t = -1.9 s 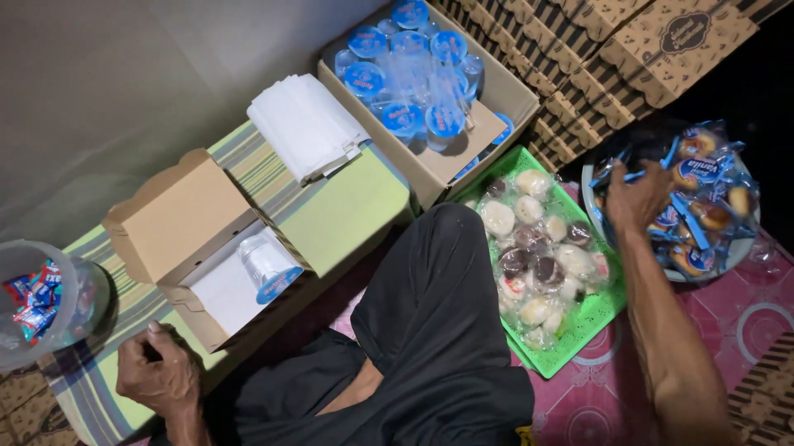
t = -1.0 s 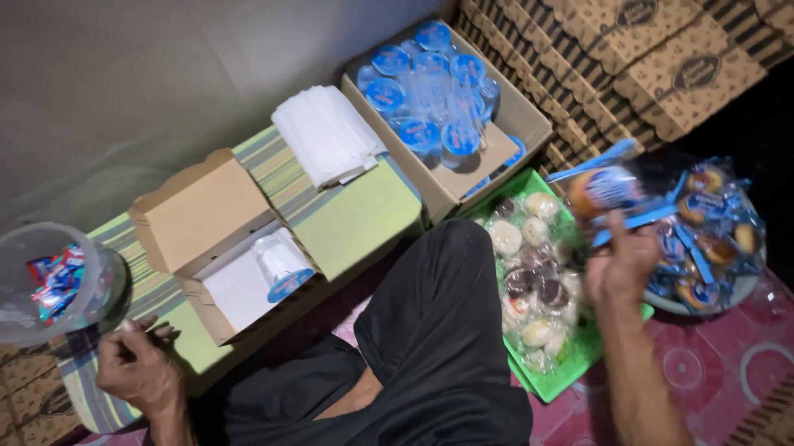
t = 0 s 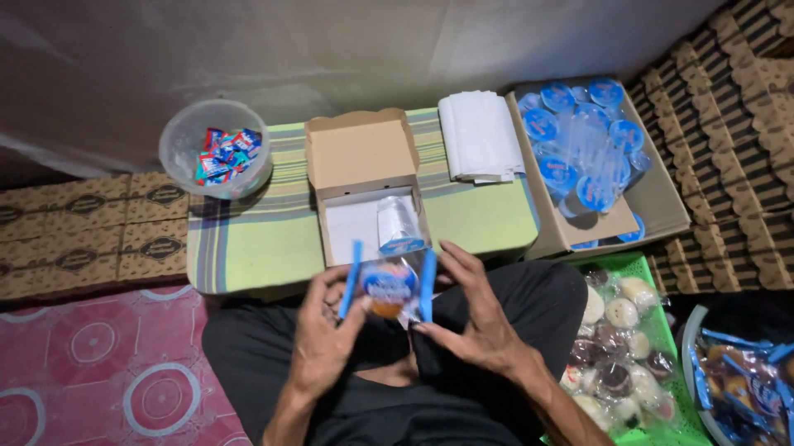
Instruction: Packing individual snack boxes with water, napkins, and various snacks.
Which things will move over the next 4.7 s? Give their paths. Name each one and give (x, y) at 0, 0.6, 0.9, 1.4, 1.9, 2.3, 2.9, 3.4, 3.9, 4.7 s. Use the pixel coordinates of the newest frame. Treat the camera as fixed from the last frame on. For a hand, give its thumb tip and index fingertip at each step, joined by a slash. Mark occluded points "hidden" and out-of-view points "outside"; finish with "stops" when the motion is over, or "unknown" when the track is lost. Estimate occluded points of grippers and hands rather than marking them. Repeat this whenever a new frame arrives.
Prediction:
vanilla bun in blue wrapper: (388, 285) (350, 198) (354, 197) (356, 203) (353, 208) (356, 210) (354, 199) (353, 204) (349, 211) (349, 211)
left hand: (372, 309)/(357, 271) (336, 213)/(323, 196) (340, 210)/(330, 204) (342, 216)/(333, 222) (329, 205)/(335, 198) (327, 201)/(332, 198) (358, 243)/(355, 208) (353, 236)/(353, 206) (316, 212)/(311, 195) (328, 218)/(326, 203)
right hand: (423, 324)/(441, 251) (379, 209)/(376, 184) (379, 202)/(375, 187) (377, 201)/(374, 191) (373, 198)/(362, 187) (375, 197)/(369, 190) (370, 244)/(358, 211) (375, 247)/(361, 214) (553, 271)/(553, 259) (580, 314)/(602, 294)

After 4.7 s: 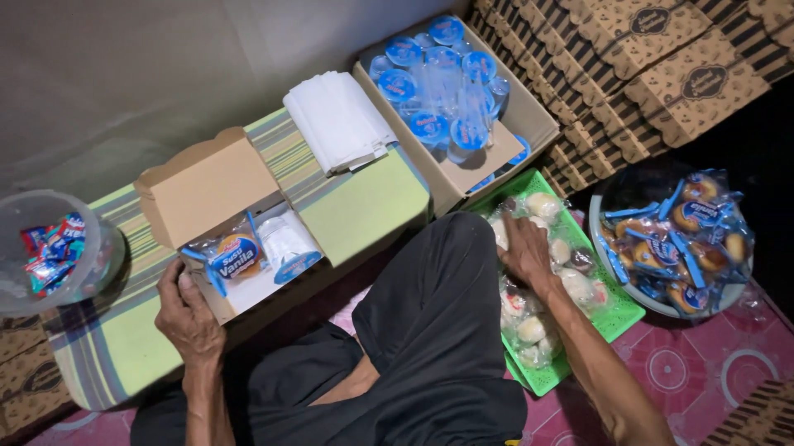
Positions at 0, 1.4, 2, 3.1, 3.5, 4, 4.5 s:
white cake in clear wrapper: (504, 232) (195, 277) (212, 306) (198, 316) (199, 315) (186, 319) (186, 319)
left hand: (186, 279)/(180, 262) (162, 288)/(149, 267) (166, 290)/(141, 264) (171, 287)/(144, 266) (170, 286)/(143, 266) (154, 288)/(146, 265) outside
right hand: (487, 242)/(500, 215) (205, 264)/(197, 244) (214, 285)/(216, 281) (220, 307)/(209, 294) (212, 316)/(204, 293) (264, 206)/(249, 199) (291, 223)/(273, 206)

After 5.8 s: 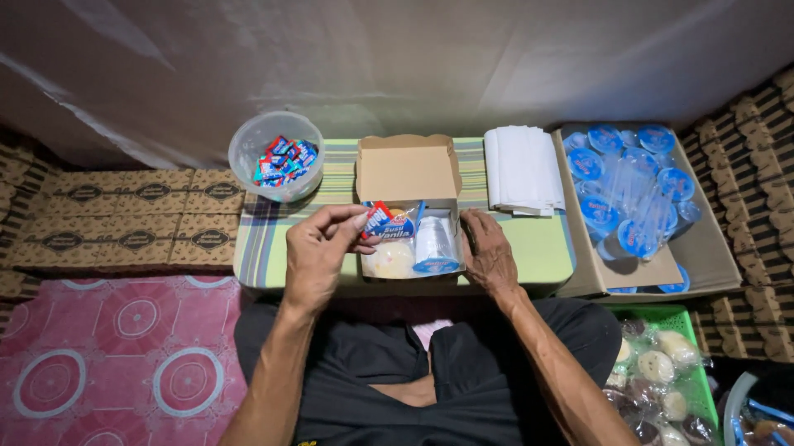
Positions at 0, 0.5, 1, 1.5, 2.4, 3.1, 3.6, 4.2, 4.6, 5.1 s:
brown cardboard snack box: (409, 204) (409, 204) (409, 204) (409, 204) (409, 204) (409, 204) (409, 204) (412, 204) (411, 205) (411, 221)
red and blue wrapped candy: (378, 218) (386, 226) (360, 220) (348, 228) (411, 250) (412, 247) (401, 242) stops
left hand: (361, 216)/(365, 208) (370, 225)/(374, 215) (356, 222)/(361, 211) (350, 225)/(341, 200) (406, 248)/(411, 241) (409, 251)/(408, 241) (391, 241)/(390, 230) (361, 175)/(350, 168) (353, 196)/(346, 166) (347, 219)/(362, 186)
right hand: (462, 233)/(460, 214) (462, 233)/(460, 215) (462, 233)/(459, 214) (462, 232)/(460, 214) (464, 233)/(460, 215) (465, 233)/(461, 216) (470, 224)/(466, 210) (462, 165)/(468, 158) (465, 185)/(465, 158) (464, 211)/(457, 194)

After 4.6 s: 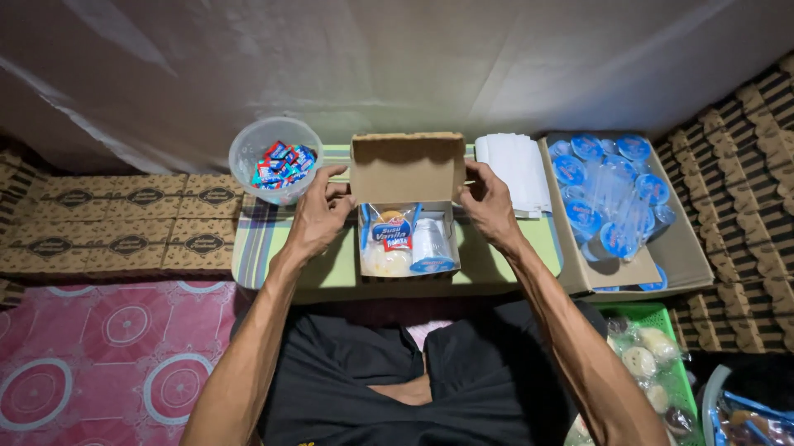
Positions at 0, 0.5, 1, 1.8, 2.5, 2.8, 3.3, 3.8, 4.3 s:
brown cardboard snack box: (408, 208) (409, 224) (408, 217) (409, 225) (408, 240) stops
left hand: (350, 199)/(343, 169) (344, 222)/(360, 189) (350, 213)/(360, 197) (343, 222)/(359, 188) (345, 250)/(369, 215) (354, 273)/(373, 243) (355, 277)/(371, 250) (357, 279)/(370, 253) (359, 281)/(370, 257)
right hand: (459, 190)/(460, 163) (459, 214)/(452, 198) (457, 204)/(453, 190) (459, 215)/(456, 202) (456, 257)/(447, 221) (462, 273)/(449, 243) (465, 274)/(448, 247) stops

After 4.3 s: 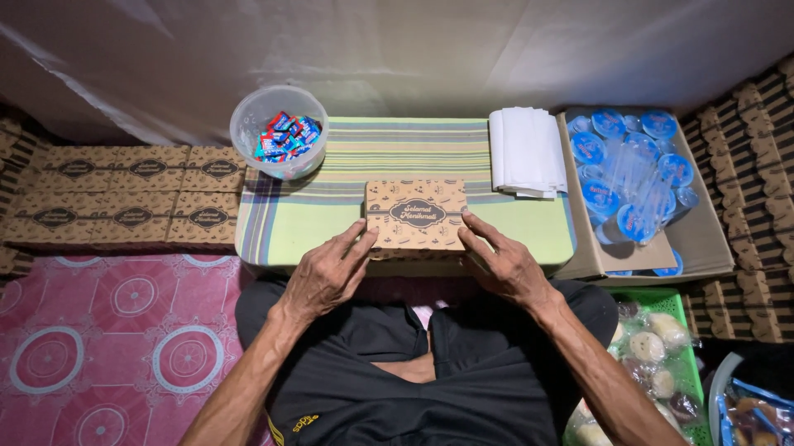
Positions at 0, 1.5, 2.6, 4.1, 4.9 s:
brown cardboard snack box: (416, 218) (418, 216) (339, 247) (187, 178) (217, 166)
left hand: (365, 256)/(377, 232) (399, 254)/(384, 217) (335, 305)/(327, 307) (200, 184)/(205, 208) (232, 180)/(231, 198)
right hand: (469, 250)/(457, 229) (433, 253)/(445, 210) (361, 292)/(371, 245) (323, 270)/(323, 239) (329, 270)/(327, 240)

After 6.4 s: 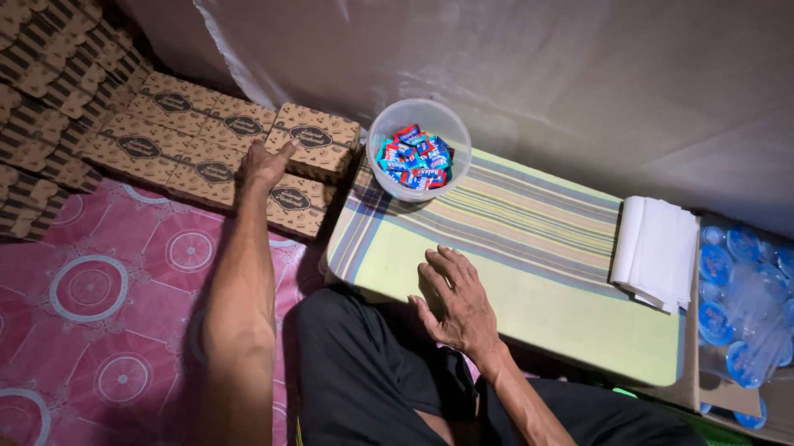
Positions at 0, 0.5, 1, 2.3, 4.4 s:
left hand: (301, 144)/(264, 149) (343, 166)/(340, 142) (334, 167)/(341, 142) (358, 367)/(344, 365) unknown
right hand: (412, 298)/(421, 266) (413, 295)/(423, 264) (414, 295)/(423, 265) (423, 291)/(431, 264) (430, 293)/(438, 272)

